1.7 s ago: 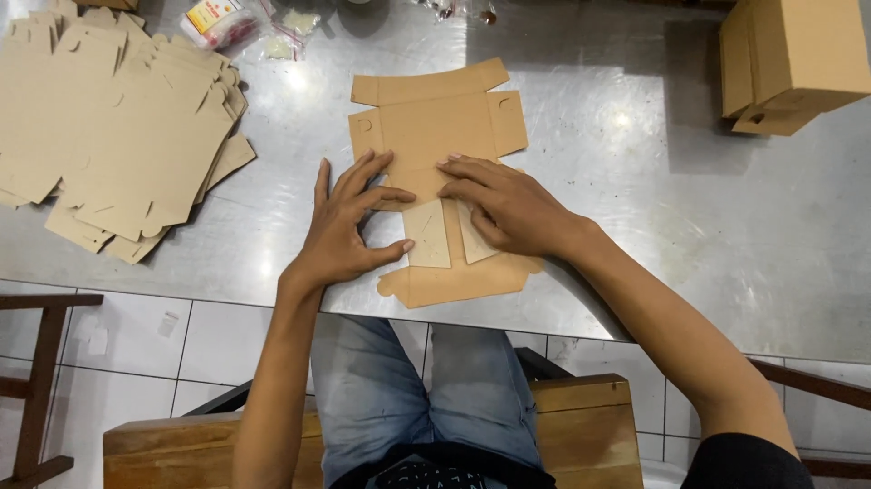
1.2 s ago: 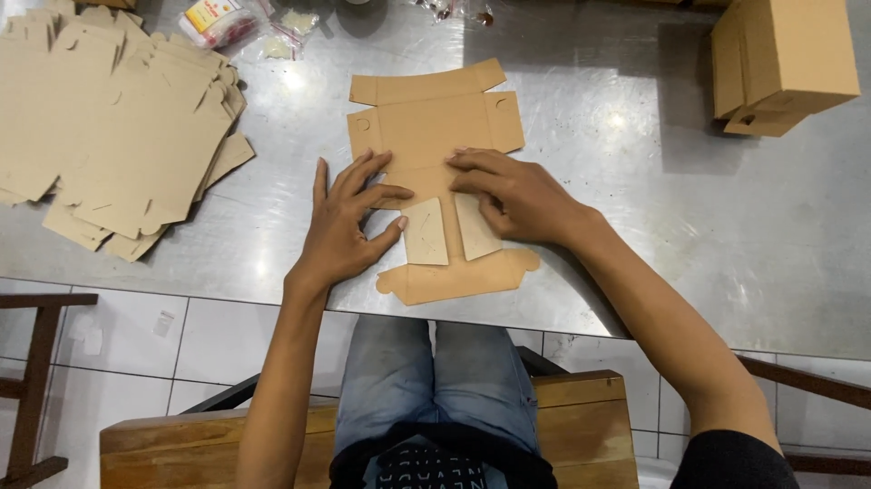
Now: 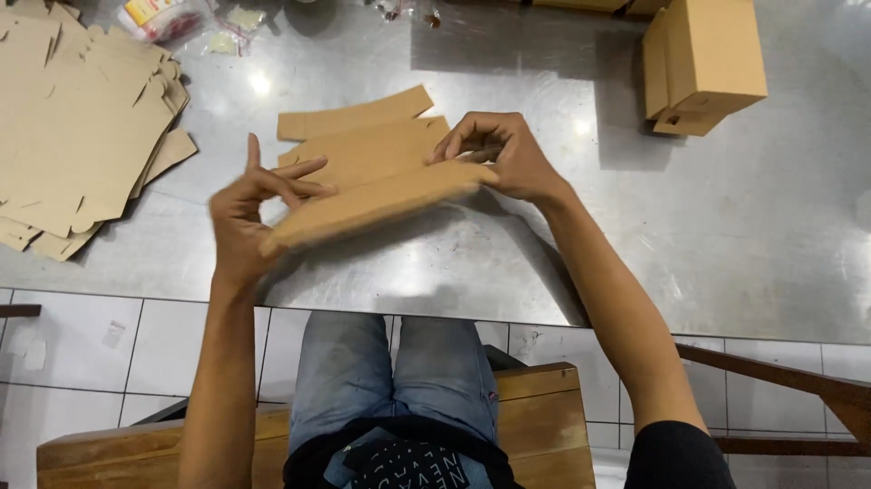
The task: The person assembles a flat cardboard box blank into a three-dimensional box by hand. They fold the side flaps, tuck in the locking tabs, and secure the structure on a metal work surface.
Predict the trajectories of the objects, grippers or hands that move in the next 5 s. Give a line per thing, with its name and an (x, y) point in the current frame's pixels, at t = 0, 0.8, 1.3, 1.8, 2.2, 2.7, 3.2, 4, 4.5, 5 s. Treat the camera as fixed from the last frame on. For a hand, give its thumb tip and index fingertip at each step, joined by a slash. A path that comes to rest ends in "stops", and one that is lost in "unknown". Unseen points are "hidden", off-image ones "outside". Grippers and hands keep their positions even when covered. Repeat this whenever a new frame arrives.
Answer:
brown cardboard box blank: (374, 174) (354, 108) (362, 166) (384, 160) (367, 159) stops
left hand: (334, 215)/(296, 217) (294, 45)/(300, 26) (410, 101)/(403, 100) (424, 115)/(420, 55) (453, 201)/(447, 103) (444, 202)/(444, 89) (445, 217)/(442, 97) stops
right hand: (440, 175)/(450, 155) (438, 145)/(423, 156) (488, 122)/(518, 161) (483, 124)/(494, 117) (479, 108)/(466, 105) (453, 200)/(473, 77) (447, 170)/(469, 75) (452, 117)/(471, 83) (448, 152)/(471, 80) (449, 185)/(470, 74)

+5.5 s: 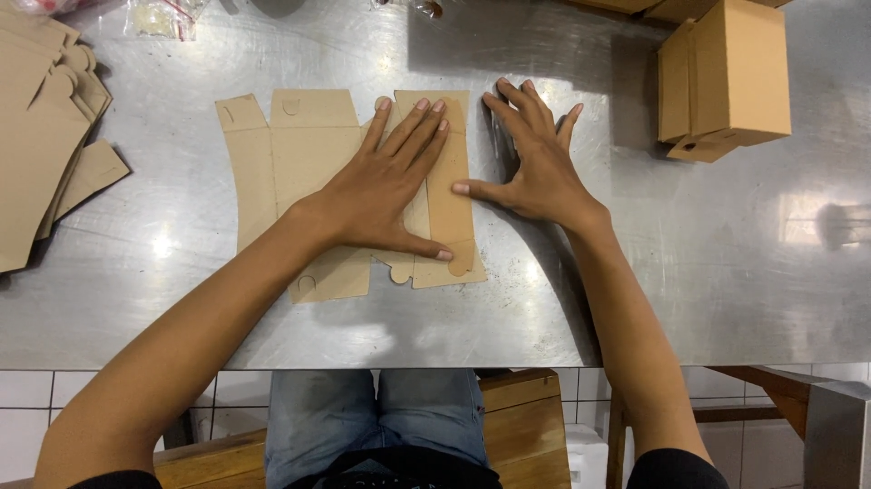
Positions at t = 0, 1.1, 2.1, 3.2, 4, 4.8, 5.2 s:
right hand: (456, 193)/(484, 95) (458, 225)/(485, 94) (457, 152)/(480, 102) (463, 251)/(481, 114) (453, 164)/(487, 100) (477, 165)/(477, 116) (497, 161)/(493, 110)

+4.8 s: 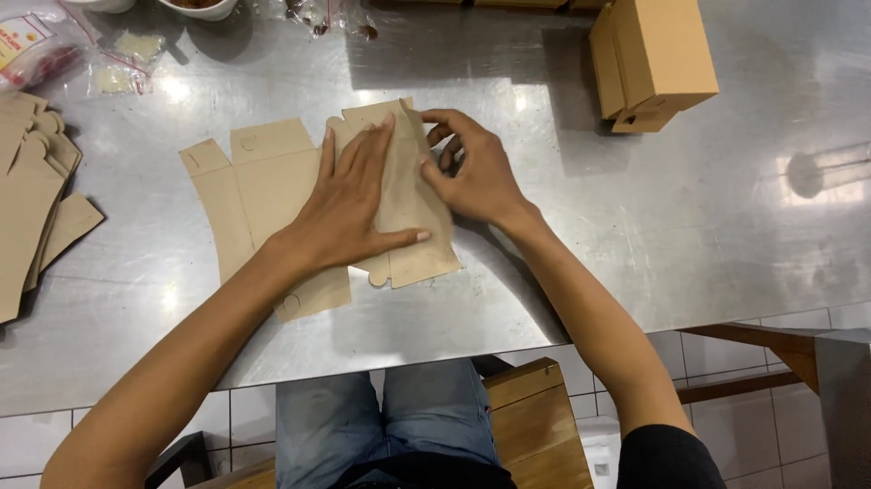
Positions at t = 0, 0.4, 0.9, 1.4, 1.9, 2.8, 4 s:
brown cardboard box blank: (329, 206) (329, 196) (293, 182) (287, 195) stops
left hand: (432, 238)/(392, 122) (407, 244)/(372, 122) (347, 263)/(312, 110) (400, 223)/(352, 112) (407, 233)/(358, 120) stops
right hand: (425, 164)/(418, 120) (445, 158)/(433, 112) (421, 199)/(414, 170) (432, 226)/(409, 220) (430, 240)/(417, 219) (404, 220)/(423, 207) (432, 240)/(423, 211)

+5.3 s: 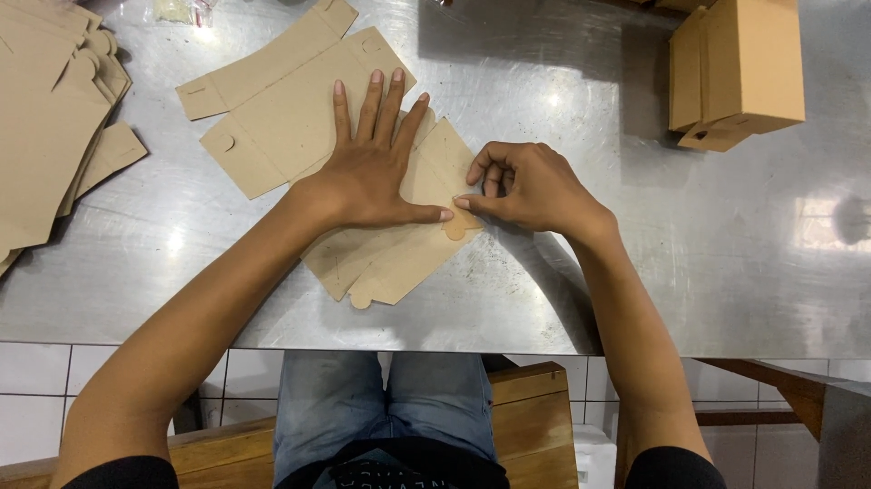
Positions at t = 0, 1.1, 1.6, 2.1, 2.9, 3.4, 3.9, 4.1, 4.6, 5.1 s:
left hand: (455, 221)/(424, 94) (417, 234)/(422, 108) (354, 309)/(352, 227) (355, 306)/(359, 218) (379, 268)/(343, 190) (396, 290)/(345, 189) (391, 286)/(345, 188) (381, 273)/(343, 187) (397, 291)/(343, 185) (390, 285)/(345, 185)
right hand: (459, 208)/(475, 190) (464, 212)/(476, 194) (453, 201)/(459, 194) (459, 202)/(453, 191) (398, 259)/(400, 245) (398, 274)/(398, 246) stops

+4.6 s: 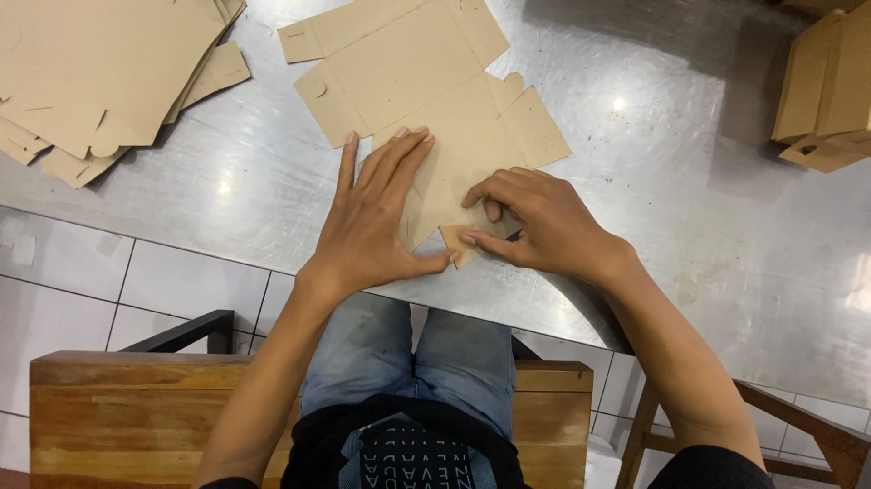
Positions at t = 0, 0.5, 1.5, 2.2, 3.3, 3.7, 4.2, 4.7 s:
brown cardboard box blank: (430, 120) (431, 120) (431, 117) (431, 116) (447, 116) (478, 95) (532, 52) (527, 34)
left hand: (460, 255)/(429, 139) (453, 248)/(431, 140) (466, 261)/(432, 140) (448, 230)/(432, 138) (468, 269)/(480, 193) (524, 173)/(547, 152) (590, 102)/(603, 80) (572, 90)/(578, 88)
right hand: (464, 239)/(469, 209) (465, 239)/(470, 210) (465, 238)/(469, 209) (465, 237)/(468, 209) (487, 237)/(487, 235) (566, 168)/(562, 154) (640, 100)/(646, 85) (657, 85)/(656, 84)

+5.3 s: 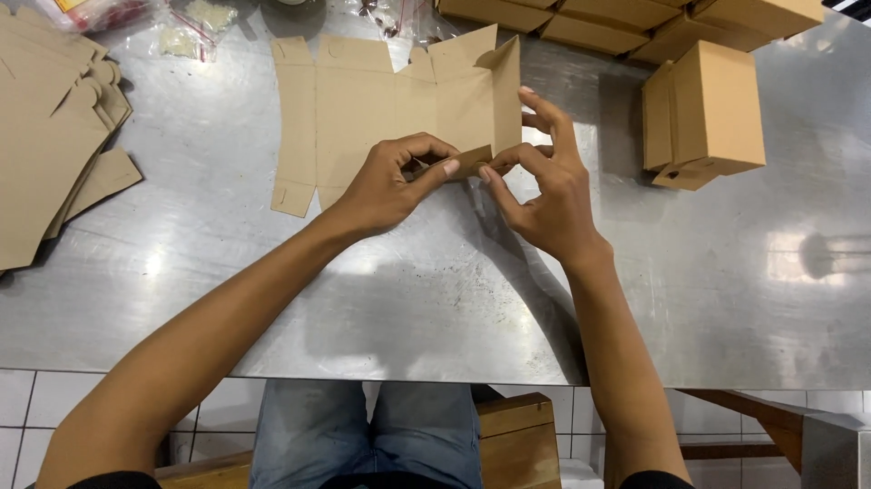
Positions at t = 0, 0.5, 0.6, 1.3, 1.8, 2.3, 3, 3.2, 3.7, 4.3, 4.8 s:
brown cardboard box blank: (401, 120) (402, 119) (402, 119) (399, 120) (400, 123) (403, 124) (407, 136) (421, 163) (409, 166) (371, 178) (375, 168)
left hand: (456, 165)/(463, 164) (460, 170)/(469, 166) (463, 172)/(475, 157) (459, 169)/(462, 165) (465, 177)/(471, 166) (461, 176)/(463, 172) (467, 214)/(465, 209) (477, 248)/(474, 244) (464, 255)/(463, 245) (454, 131)/(467, 158) (456, 159)/(461, 167)
right hand: (483, 168)/(493, 170) (481, 169)/(490, 168) (479, 171)/(487, 169) (481, 166)/(490, 149) (479, 167)/(481, 152) (487, 162)/(487, 141) (539, 125)/(531, 117) (532, 125)/(545, 105) (497, 165)/(508, 119) (482, 180)/(481, 165) (505, 158)/(503, 159)

